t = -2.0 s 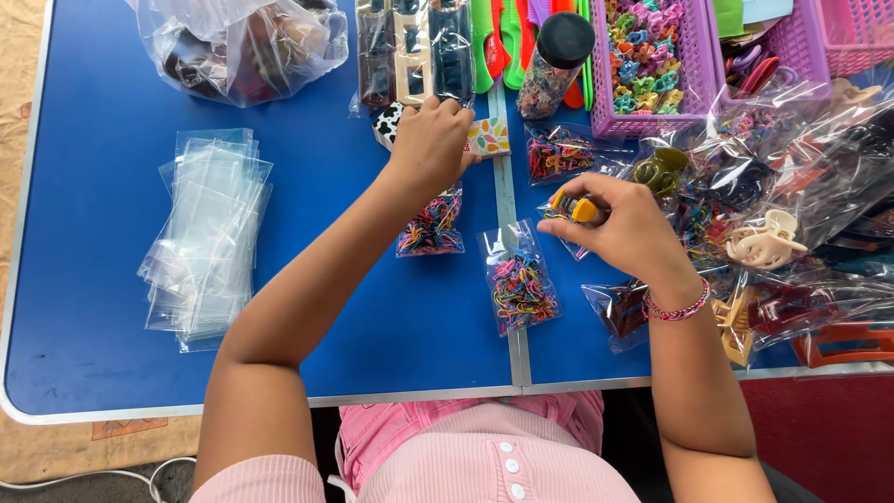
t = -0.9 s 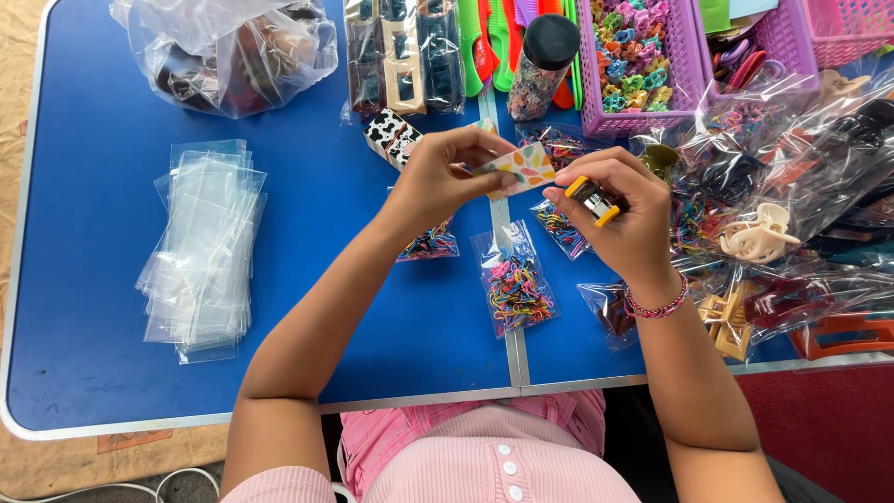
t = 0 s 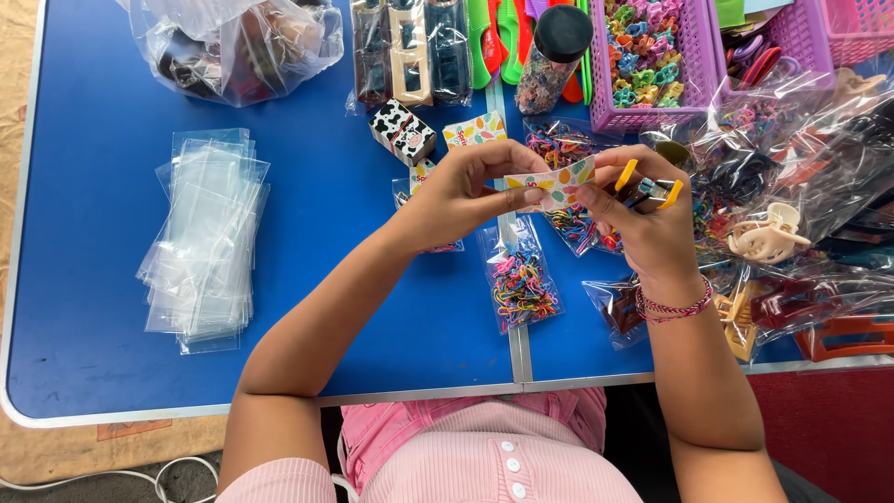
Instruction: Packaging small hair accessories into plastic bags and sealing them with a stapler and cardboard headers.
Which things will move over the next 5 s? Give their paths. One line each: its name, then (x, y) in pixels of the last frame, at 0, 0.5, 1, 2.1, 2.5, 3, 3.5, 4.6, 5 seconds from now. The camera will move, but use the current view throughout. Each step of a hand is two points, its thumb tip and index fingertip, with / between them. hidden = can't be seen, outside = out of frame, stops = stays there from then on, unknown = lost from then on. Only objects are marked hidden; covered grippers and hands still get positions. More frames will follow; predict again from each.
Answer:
small yellow and black stapler: (648, 186) (648, 195) (618, 225) (643, 187) (629, 185) (630, 170) (572, 198) (589, 201) (590, 211)
Spring Time header card: (550, 184) (553, 182) (552, 191) (567, 169) (548, 173) (552, 187) (510, 225) (509, 230) (507, 243)
Spring Time header card: (550, 184) (553, 182) (552, 191) (568, 169) (549, 173) (552, 187) (510, 226) (509, 231) (507, 243)
left hand: (543, 197)/(554, 172) (546, 198)/(551, 170) (551, 196)/(540, 164) (535, 169)/(538, 135) (537, 186)/(545, 170) (543, 215)/(545, 195) (499, 241)/(498, 216) (490, 237)/(496, 231) (488, 243)/(494, 240)
right hand: (583, 190)/(596, 163) (577, 178)/(597, 166) (557, 221)/(567, 206) (578, 181)/(595, 167) (571, 177)/(576, 163) (569, 186)/(577, 168) (521, 227)/(526, 196) (524, 223)/(534, 202) (522, 233)/(531, 218)

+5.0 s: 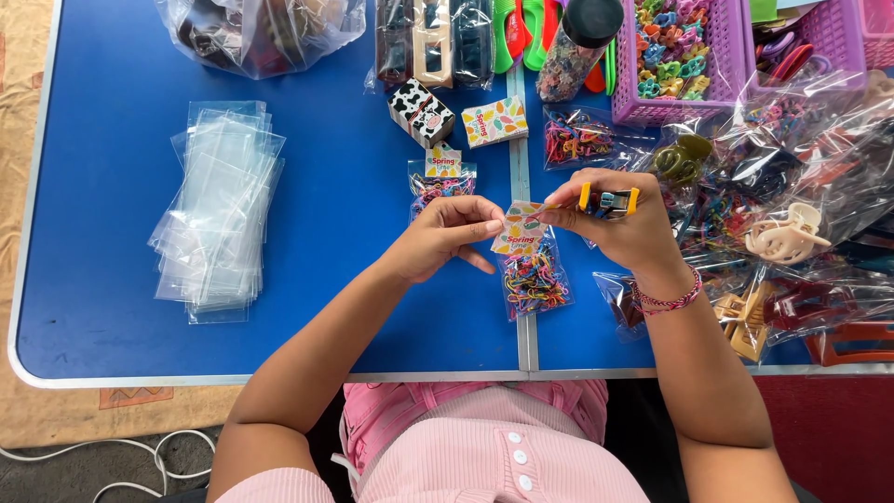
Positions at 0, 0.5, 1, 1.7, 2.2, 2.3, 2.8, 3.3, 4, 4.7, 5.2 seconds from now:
small yellow and black stapler: (608, 200) (612, 207) (614, 213) (604, 211) (647, 168) (643, 171) (598, 186) (600, 231) (566, 226) (581, 209) (577, 215)
Spring Time header card: (521, 229) (520, 228) (526, 227) (517, 231) (556, 173) (554, 176) (527, 205) (519, 202) (516, 220) (521, 222) (525, 226)
Spring Time header card: (521, 229) (520, 228) (526, 227) (511, 242) (369, 157) (359, 181) (381, 204) stops
left hand: (501, 228)/(507, 226) (499, 224)/(505, 224) (502, 223)/(508, 220) (502, 240)/(524, 221) (361, 143)/(358, 109) (352, 169)/(354, 153) (514, 235)/(514, 193) (506, 219)/(512, 208) (513, 231)/(510, 205) (509, 226)/(510, 216) (511, 232)/(516, 216)
right hand: (537, 219)/(547, 204) (539, 222)/(547, 208) (547, 217)/(555, 212) (538, 218)/(547, 216) (588, 162)/(600, 151) (583, 164)/(596, 152) (551, 190)/(560, 174) (542, 214)/(550, 209) (532, 233)/(533, 211) (533, 231)/(539, 211) (533, 241)/(538, 220)

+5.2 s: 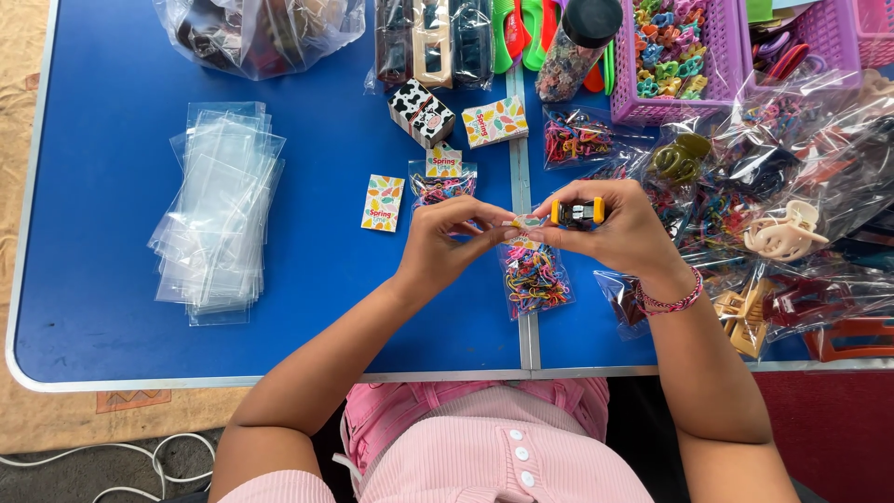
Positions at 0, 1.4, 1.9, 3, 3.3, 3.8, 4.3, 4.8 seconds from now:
small yellow and black stapler: (577, 212) (603, 187) (609, 169) (596, 192) (608, 197) (591, 194) (577, 203) (569, 204)
Spring Time header card: (525, 224) (538, 197) (562, 177) (551, 220) (550, 221) (550, 222) (539, 226) (541, 223)
clear bag of colorful hair elastics: (535, 271) (535, 271) (530, 260) (514, 233) (510, 232) (506, 241) (499, 232) (505, 246)
left hand: (512, 230)/(516, 214) (508, 217)/(507, 187) (508, 235)/(518, 195) (525, 244)/(523, 180) (500, 215)/(517, 217) (493, 202)/(511, 205) (515, 228)/(516, 217) (515, 226)/(518, 213)
right hand: (533, 239)/(538, 217) (549, 196)/(557, 188) (573, 170)/(582, 161) (542, 216)/(546, 198) (549, 219)/(551, 207) (537, 208)/(541, 198) (528, 220)/(532, 212) (529, 232)/(533, 217)

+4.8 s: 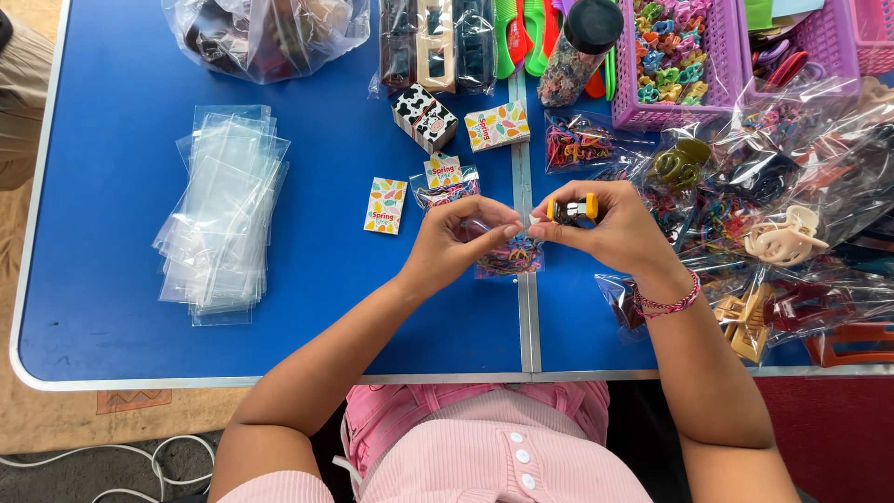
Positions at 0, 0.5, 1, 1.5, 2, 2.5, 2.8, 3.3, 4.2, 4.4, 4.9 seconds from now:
small yellow and black stapler: (571, 208) (587, 198) (578, 204) (581, 199) (582, 198) (586, 199) (591, 197) (566, 209) (559, 219) (565, 210) (571, 203)
Spring Time header card: (543, 227) (545, 225) (539, 218) (541, 215) (541, 217) (544, 219) (547, 223) (538, 212) (522, 212) (528, 212) (542, 212)
clear bag of colorful hair elastics: (507, 249) (516, 261) (509, 253) (513, 244) (510, 255) (510, 248) (499, 227) (494, 258) (502, 255) (505, 254) (515, 261)
left hand: (517, 230)/(521, 217) (502, 219)/(519, 210) (500, 227)/(524, 222) (510, 229)/(524, 201) (505, 219)/(523, 210) (485, 215)/(521, 222) (480, 205)/(503, 190) (492, 217)/(509, 214) (497, 218)/(512, 203) (502, 220)/(514, 198) (513, 232)/(523, 206)
right hand: (532, 235)/(536, 221) (540, 219)/(542, 211) (535, 236)/(539, 216) (536, 232)/(546, 205) (538, 233)/(546, 206) (540, 234)/(550, 208) (550, 228)/(557, 202) (551, 220)/(549, 201) (525, 235)/(529, 219) (532, 233)/(534, 215) (544, 238)/(544, 200)

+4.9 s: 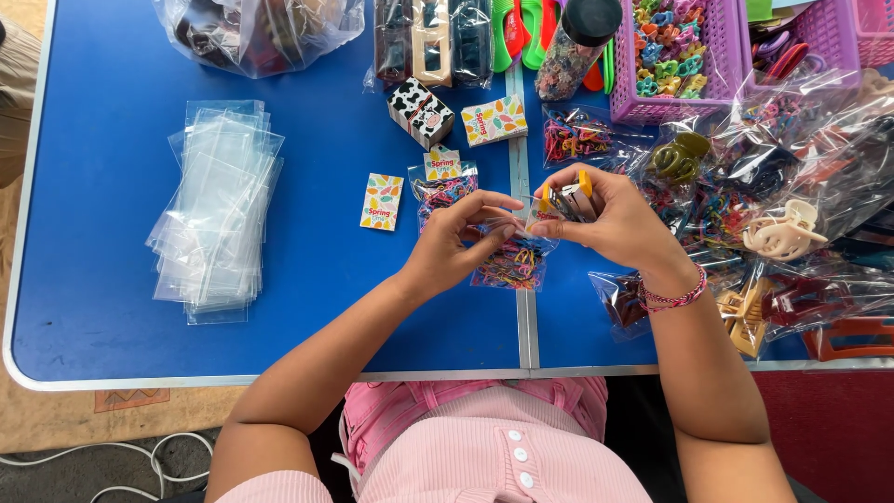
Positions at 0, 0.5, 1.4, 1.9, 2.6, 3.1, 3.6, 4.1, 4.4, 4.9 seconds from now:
small yellow and black stapler: (568, 198) (567, 203) (558, 214) (560, 215) (560, 217) (560, 218) (558, 219) (615, 179) (622, 185) (626, 184)
Spring Time header card: (539, 208) (538, 210) (528, 222) (528, 224) (527, 226) (527, 226) (527, 232) (526, 209) stops
clear bag of colorful hair elastics: (513, 257) (514, 258) (512, 266) (513, 265) (514, 271) (514, 271) (520, 275) (523, 258) (524, 265) (523, 267)
left hand: (510, 228)/(521, 202) (510, 230)/(520, 202) (515, 232)/(522, 213) (516, 232)/(519, 217) (517, 238)/(522, 217) (513, 237)/(521, 220) (522, 251)/(527, 221) (505, 228)/(507, 198) stops
right hand: (541, 234)/(541, 195) (540, 231)/(544, 199) (536, 235)/(535, 204) (533, 238)/(531, 210) (533, 244)/(534, 214) (531, 244)/(531, 215) (530, 247)/(530, 214) (560, 199)/(570, 176) (566, 212)/(573, 188) (569, 212)/(576, 187)

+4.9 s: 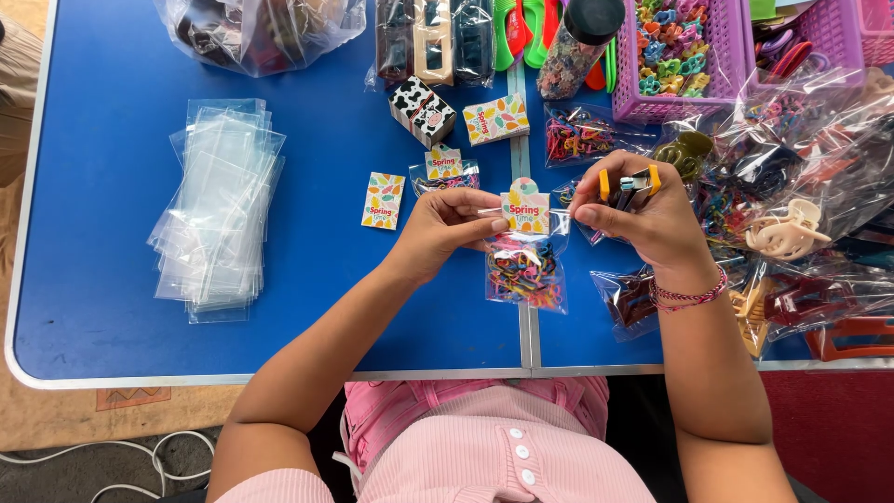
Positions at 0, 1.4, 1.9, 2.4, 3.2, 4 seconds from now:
small yellow and black stapler: (629, 183) (602, 179) (620, 185) (563, 205) (550, 233) (542, 250)
Spring Time header card: (525, 210) (527, 213) (500, 211) (527, 222) (524, 227) (531, 242)
clear bag of colorful hair elastics: (525, 265) (518, 244) (509, 270) (505, 256) (499, 265) (513, 286)
left hand: (503, 227)/(506, 200) (508, 226)/(507, 208) (491, 216)/(493, 207) (509, 230)/(508, 216) (508, 234)/(509, 220) (522, 251)/(522, 237)
right hand: (571, 210)/(579, 186) (573, 188)/(566, 181) (581, 188)/(575, 184) (579, 163)/(544, 191) (539, 187)/(546, 229) (540, 191)/(547, 241)

